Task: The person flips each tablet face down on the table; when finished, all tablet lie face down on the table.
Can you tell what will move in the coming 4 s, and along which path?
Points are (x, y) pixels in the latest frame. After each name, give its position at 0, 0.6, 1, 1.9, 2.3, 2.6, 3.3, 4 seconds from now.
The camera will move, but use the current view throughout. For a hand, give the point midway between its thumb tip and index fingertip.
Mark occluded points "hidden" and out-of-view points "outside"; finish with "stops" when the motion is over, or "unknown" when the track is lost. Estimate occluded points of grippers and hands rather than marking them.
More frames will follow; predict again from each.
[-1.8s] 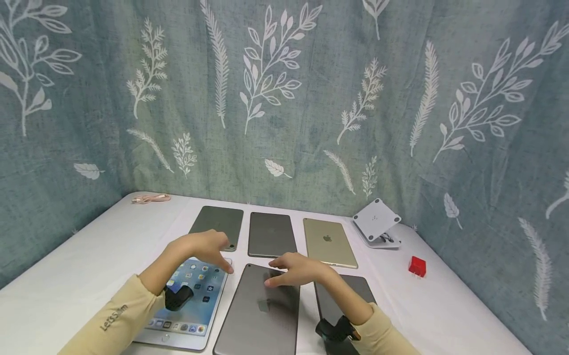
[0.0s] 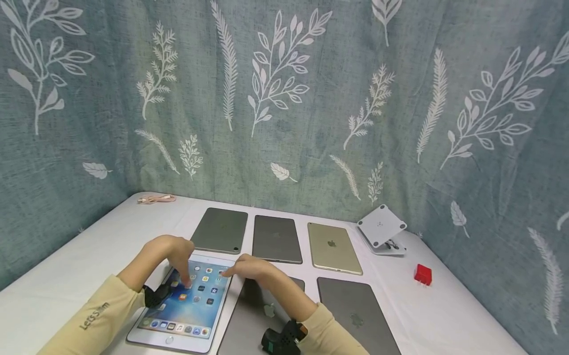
gold tablet with white front: (186, 298) (183, 294) (187, 290) (203, 294) (200, 286) (195, 283) (184, 283) (171, 289)
left hand: (199, 270) (198, 270) (204, 272) (222, 268) (225, 244) (223, 231) (206, 226) (189, 244)
right hand: (235, 270) (237, 255) (239, 243) (238, 232) (232, 234) (220, 240) (208, 263) (217, 282)

